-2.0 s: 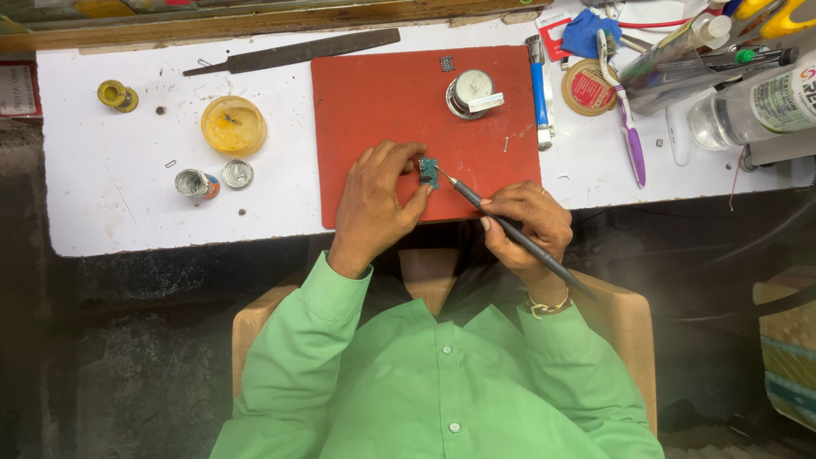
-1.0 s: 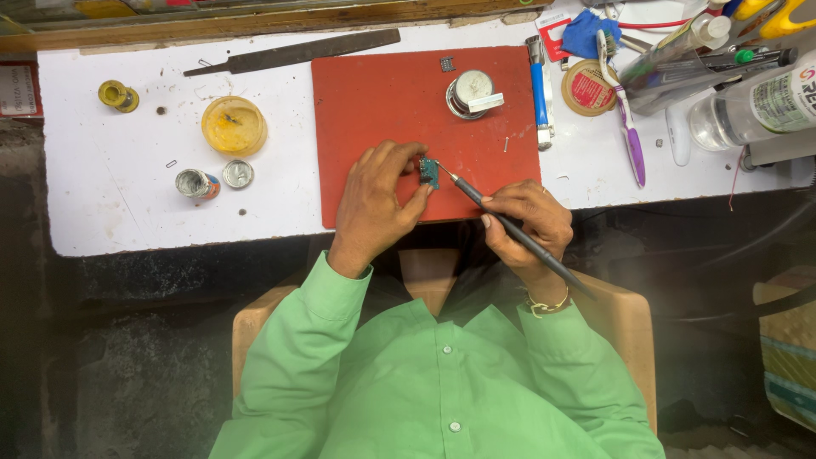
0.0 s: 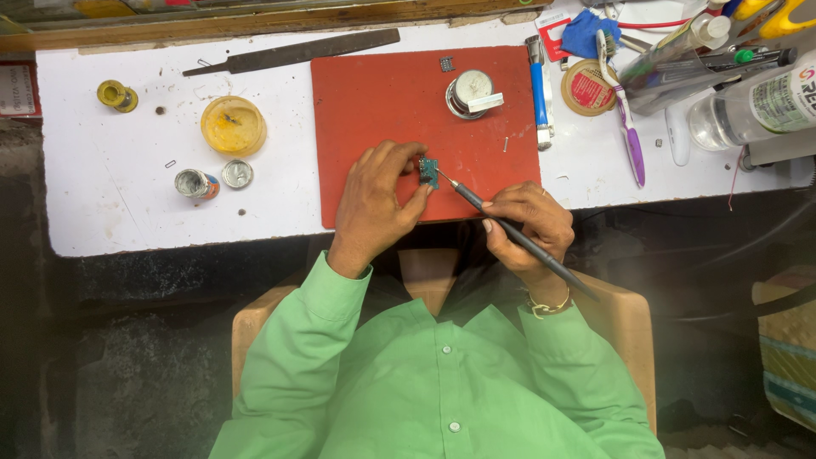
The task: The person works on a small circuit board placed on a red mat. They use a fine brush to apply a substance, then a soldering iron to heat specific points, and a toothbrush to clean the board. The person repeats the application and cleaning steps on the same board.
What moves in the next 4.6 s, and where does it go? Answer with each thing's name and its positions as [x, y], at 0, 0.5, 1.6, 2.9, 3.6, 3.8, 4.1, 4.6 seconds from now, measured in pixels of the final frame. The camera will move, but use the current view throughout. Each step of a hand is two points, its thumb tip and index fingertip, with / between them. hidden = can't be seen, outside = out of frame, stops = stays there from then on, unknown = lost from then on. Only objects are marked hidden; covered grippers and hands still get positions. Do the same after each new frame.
black soldering iron: [511, 231] [511, 233] [513, 237] [519, 231] [510, 227] [510, 227] [514, 228] [558, 219]
right hand: [485, 219]/[489, 206] [486, 222]/[489, 208] [489, 225]/[491, 211] [492, 218]/[497, 204] [483, 212]/[489, 198] [483, 213]/[489, 199] [489, 214]/[495, 202] [550, 213]/[559, 202]

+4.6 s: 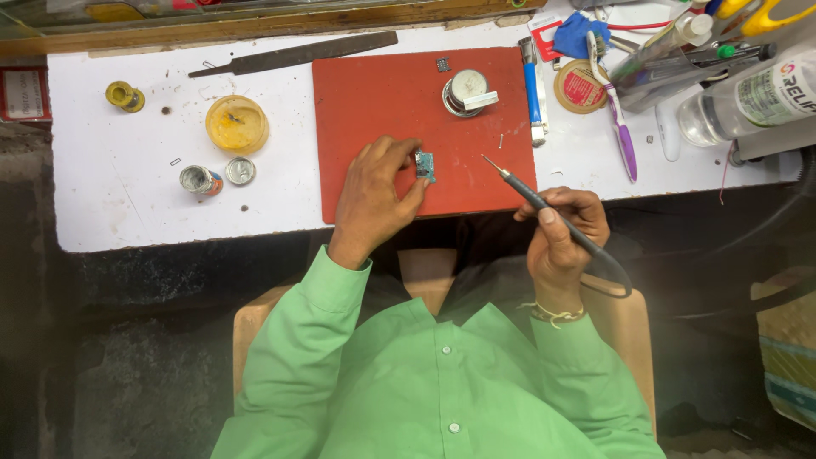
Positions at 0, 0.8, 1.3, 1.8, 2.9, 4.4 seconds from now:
black soldering iron: [555, 217] [720, 227] hidden hidden hidden hidden
small green circuit board: [425, 166] [417, 159] [408, 160] [399, 162] stops
left hand: [424, 182]/[418, 146] [414, 174]/[411, 136] [407, 176]/[403, 138] [398, 176]/[395, 142] [392, 183]/[389, 148] [399, 182]/[389, 144]
right hand: [547, 210]/[554, 200] [738, 252]/[745, 237] unknown

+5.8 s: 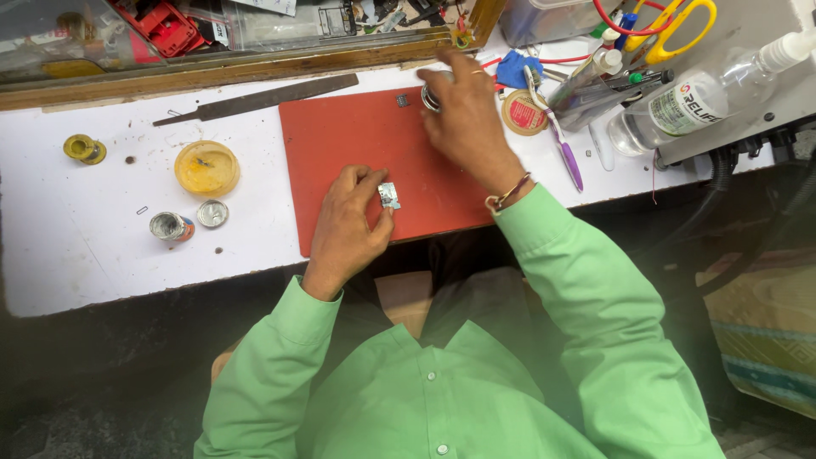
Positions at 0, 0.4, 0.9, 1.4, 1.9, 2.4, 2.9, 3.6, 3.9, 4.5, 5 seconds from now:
purple and white toothbrush: [556, 128] [556, 128] [556, 128] [556, 128] [536, 111] [687, 78] outside hidden hidden [599, 258] [449, 281]
left hand: [388, 211]/[384, 174] [387, 209]/[384, 172] [388, 213]/[384, 176] [390, 211]/[381, 174] [386, 210]/[379, 172] [385, 210]/[382, 172] [379, 208]/[379, 168] [382, 210]/[378, 171] [386, 208]/[380, 167] [382, 201]/[383, 188] [384, 206]/[389, 193]
right hand: [422, 106]/[415, 70] [398, 92]/[399, 90] unknown

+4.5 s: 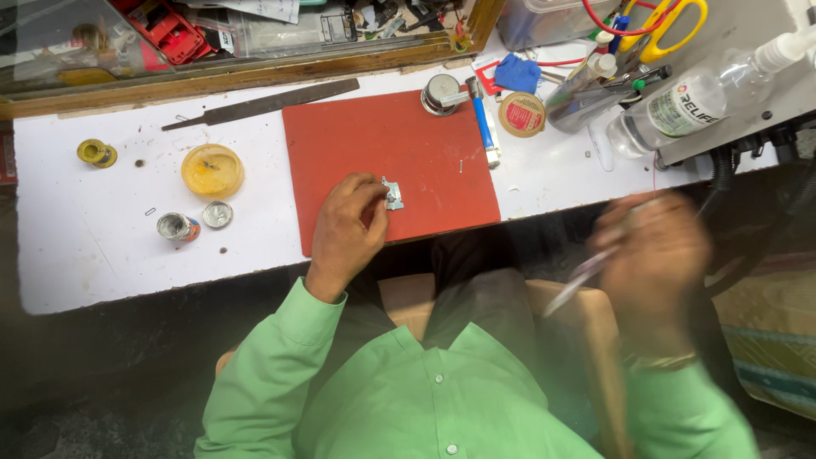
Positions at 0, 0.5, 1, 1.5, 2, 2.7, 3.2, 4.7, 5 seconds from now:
purple and white toothbrush: [599, 259] [451, 282] [421, 234] [419, 229] [415, 214] [431, 259] [426, 244] [416, 215] [423, 232]
right hand: [644, 211]/[630, 208] [468, 334]/[463, 292] [431, 269]/[430, 235] [431, 274]/[432, 234] [428, 257]/[429, 216] [441, 296]/[442, 254] [439, 288]/[440, 243] [429, 262]/[430, 222] [433, 269]/[433, 232]

